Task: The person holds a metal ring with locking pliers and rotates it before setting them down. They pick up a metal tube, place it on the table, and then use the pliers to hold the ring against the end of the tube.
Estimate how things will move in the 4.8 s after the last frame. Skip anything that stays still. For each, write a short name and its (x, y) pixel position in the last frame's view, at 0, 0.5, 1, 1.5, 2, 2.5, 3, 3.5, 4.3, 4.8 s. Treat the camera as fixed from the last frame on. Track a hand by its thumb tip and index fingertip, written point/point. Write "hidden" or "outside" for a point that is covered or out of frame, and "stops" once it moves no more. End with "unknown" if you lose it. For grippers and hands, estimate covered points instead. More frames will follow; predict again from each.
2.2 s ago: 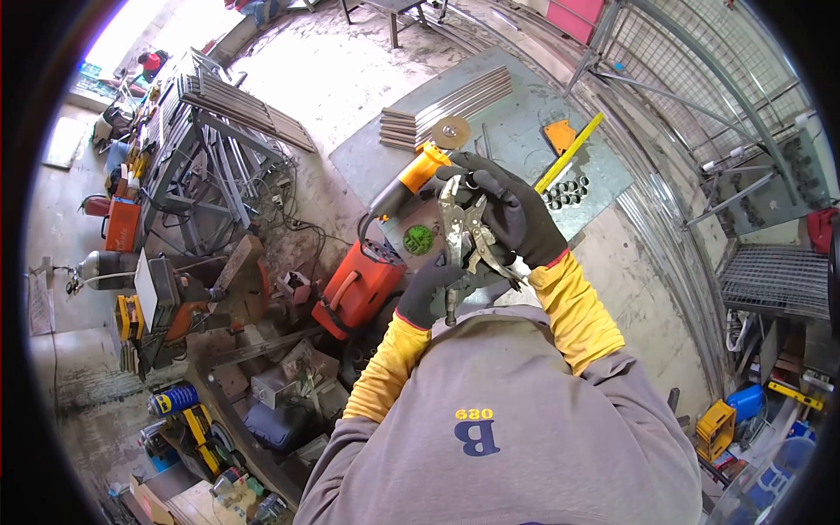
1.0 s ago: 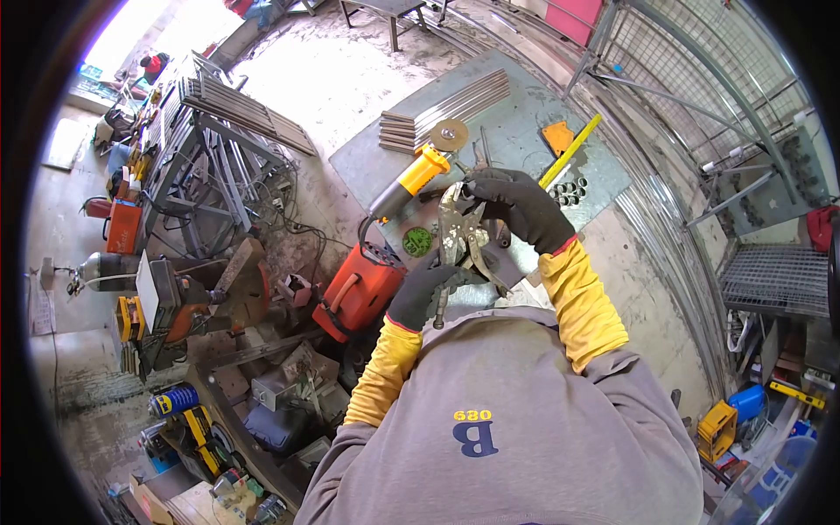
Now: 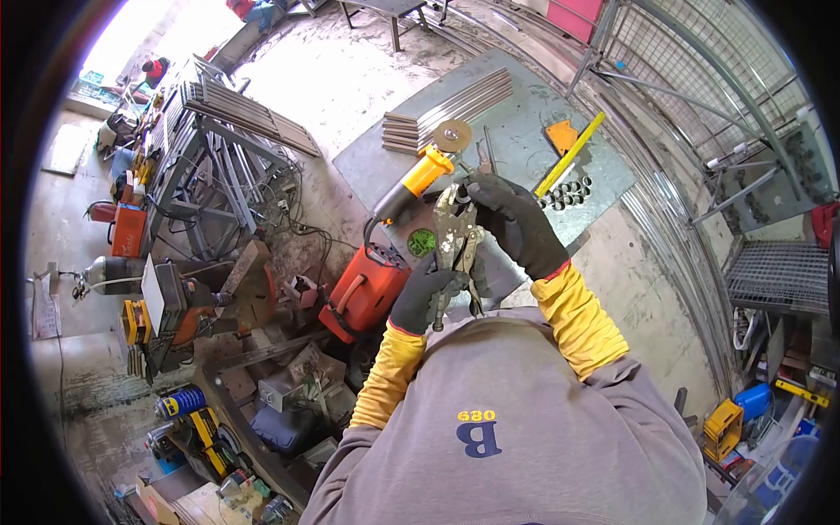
steel locking pliers: (455, 241) (454, 242) (453, 239) (450, 238) (472, 233) (460, 240) (462, 235) (441, 244) (424, 244) (424, 245)
small metal ring: (462, 193) (460, 194) (460, 194) (457, 194) (479, 186) (474, 188) (469, 191) (492, 168) (500, 187) (495, 188)
left hand: (458, 276)/(468, 253) (459, 271)/(467, 253) (463, 260)/(469, 269) (457, 259)/(466, 274) (480, 282)/(476, 276) (486, 275)/(483, 264) (480, 269)/(473, 267) (452, 276)/(458, 269) (437, 267)/(446, 270) (437, 271)/(449, 262)
right hand: (481, 190)/(462, 182) (475, 204)/(461, 192) (486, 181)/(459, 182) (479, 186)/(456, 187) (491, 183)/(476, 178) (468, 212)/(456, 193) (481, 195)/(465, 186) (515, 162)/(489, 163) (529, 165)/(490, 149) (525, 165)/(487, 148)

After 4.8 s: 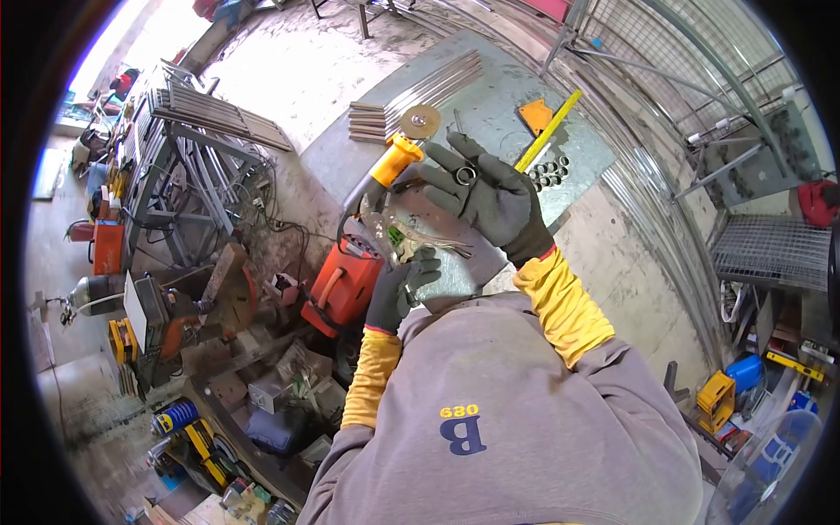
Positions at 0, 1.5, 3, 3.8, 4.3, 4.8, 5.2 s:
steel locking pliers: (398, 236) (443, 259) stops
small metal ring: (465, 176) hidden (569, 175) (530, 201) (534, 206) (534, 207) (534, 188)
steel tube with angled end: (417, 85) (372, 109) (441, 159) (418, 241) (417, 244) (419, 245) (383, 239)
left hand: (411, 263)/(424, 253) (379, 127)/(377, 110) (337, 204)/(346, 179) (333, 287)/(337, 260) (333, 291)/(337, 257) (334, 291)/(337, 259) (290, 289)/(294, 261)
right hand: (496, 150)/(453, 134) (549, 219)/(526, 210) (575, 178)/(553, 156) (520, 220)/(498, 180) (517, 230)/(494, 189) (514, 235)/(492, 202) (538, 201)/(518, 175)

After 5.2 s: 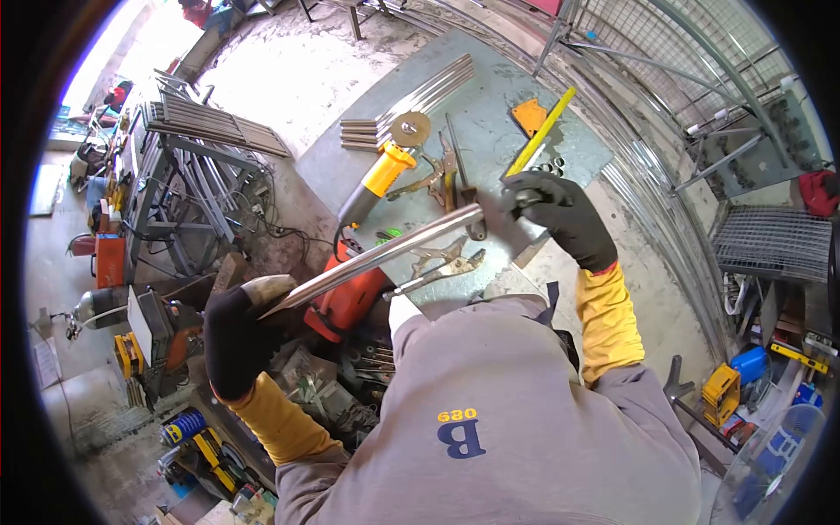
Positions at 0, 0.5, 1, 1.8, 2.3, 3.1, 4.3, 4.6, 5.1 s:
steel locking pliers: (441, 264) (441, 264) (441, 264) (441, 264) (446, 260) (441, 232) (457, 215) (454, 218) (409, 218)
small metal ring: (525, 197) (509, 200) (518, 191) (508, 197) (505, 198) hidden hidden hidden (497, 217)
steel tube with angled end: (371, 259) (308, 77) (417, 56) (410, 86) stops
left hand: (285, 309)/(287, 282) (297, 142)/(304, 157) (400, 78)/(388, 79) (422, 300)/(403, 258) (417, 278)/(424, 251) (415, 277)/(418, 259) (387, 270)/(415, 283) (407, 272)/(376, 251) (414, 276)/(426, 233)
right hand: (529, 211)/(508, 184) (512, 204)/(493, 192) (518, 197)/(504, 178) (508, 204)/(495, 192) (508, 207)/(496, 180) (464, 256)/(443, 258) (473, 227)/(455, 231) (470, 222)/(455, 226) (514, 196)/(486, 192)

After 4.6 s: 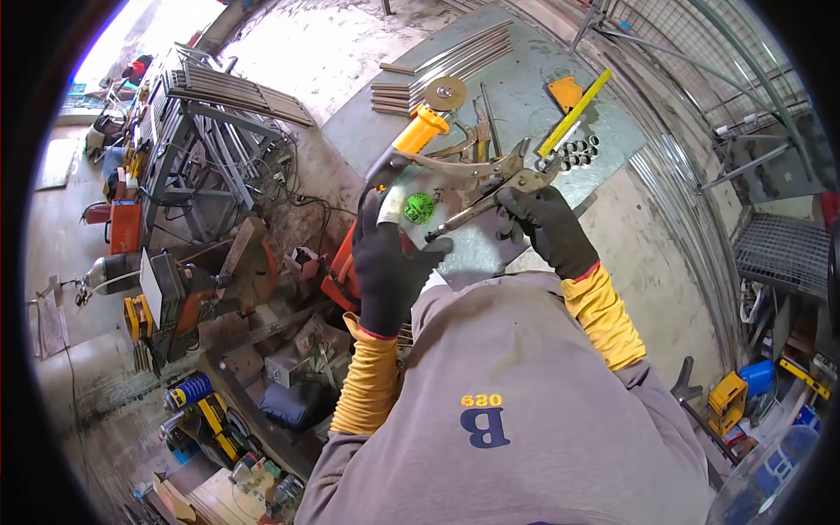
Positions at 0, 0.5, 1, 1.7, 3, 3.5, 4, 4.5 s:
steel locking pliers: (488, 184) (445, 179) (476, 195) (476, 203) (469, 203) (472, 187) (464, 203) (465, 216)
small metal ring: hidden (536, 183) (503, 134) (488, 144) (462, 145) (475, 135) (464, 138) (486, 157)
left hand: (437, 234)/(405, 210) (445, 237)/(459, 196) (443, 248)/(478, 220) (474, 240)/(490, 231) (481, 222)/(482, 230) (509, 236)/(505, 229) (466, 256)/(484, 210) (459, 272)/(487, 239)
right hand: (507, 186)/(490, 190) (554, 161)/(525, 157) (518, 110)/(492, 105) (496, 127)/(480, 113) (473, 140)/(453, 132) (486, 127)/(474, 111) (473, 131)/(446, 110) (496, 157)/(459, 126)

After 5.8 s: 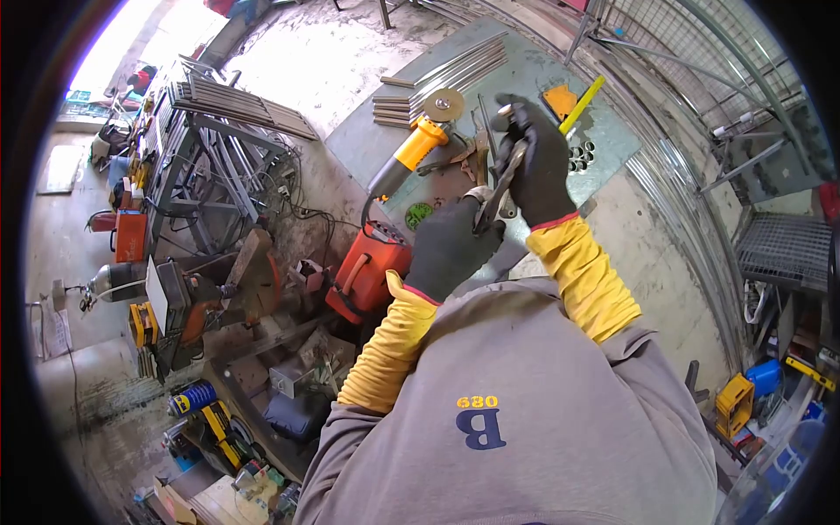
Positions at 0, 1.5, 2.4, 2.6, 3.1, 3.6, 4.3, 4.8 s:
steel locking pliers: (499, 190) (504, 209) (451, 225) (453, 228) (456, 230) (453, 226) (450, 218) (460, 213)
small metal ring: (505, 112) (490, 123) (483, 174) (488, 180) (489, 182) (474, 172) (460, 163) (459, 153)
left hand: (495, 230)/(479, 215) (491, 238)/(481, 174) (434, 291)/(466, 265) (437, 294)/(469, 267) (443, 296)/(469, 267) (446, 271)/(472, 262) (461, 251)/(469, 255) (491, 258)/(487, 246)
right hand: (522, 107)/(498, 101) (502, 125)/(474, 109) (489, 170)/(450, 130) (492, 175)/(451, 137) (494, 179)/(452, 145) (480, 161)/(451, 139) (465, 155)/(444, 153) (453, 161)/(437, 140)

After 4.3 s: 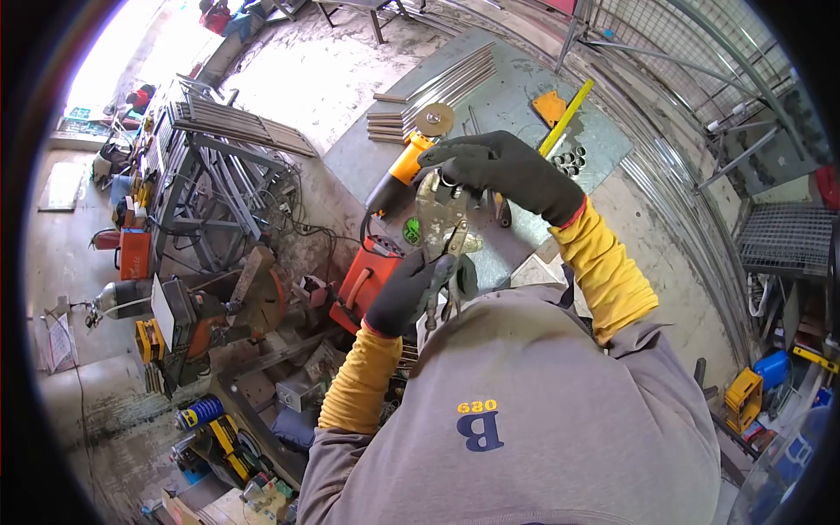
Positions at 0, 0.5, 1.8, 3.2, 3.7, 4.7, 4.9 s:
small metal ring: (448, 177) (446, 167) (455, 163) (464, 179) (464, 190) (453, 188) (451, 189)
left hand: (454, 262)/(462, 266) (485, 267)/(481, 256) (412, 300)/(439, 246) (419, 303)/(440, 259) (429, 296)/(451, 257) (427, 301)/(454, 267) (429, 301)/(455, 265)
right hand: (452, 169)/(432, 168) (441, 176)/(425, 156) (470, 173)/(435, 147) (478, 189)/(438, 174) (474, 198)/(456, 192) (462, 186)/(437, 174) (464, 192)/(436, 171)

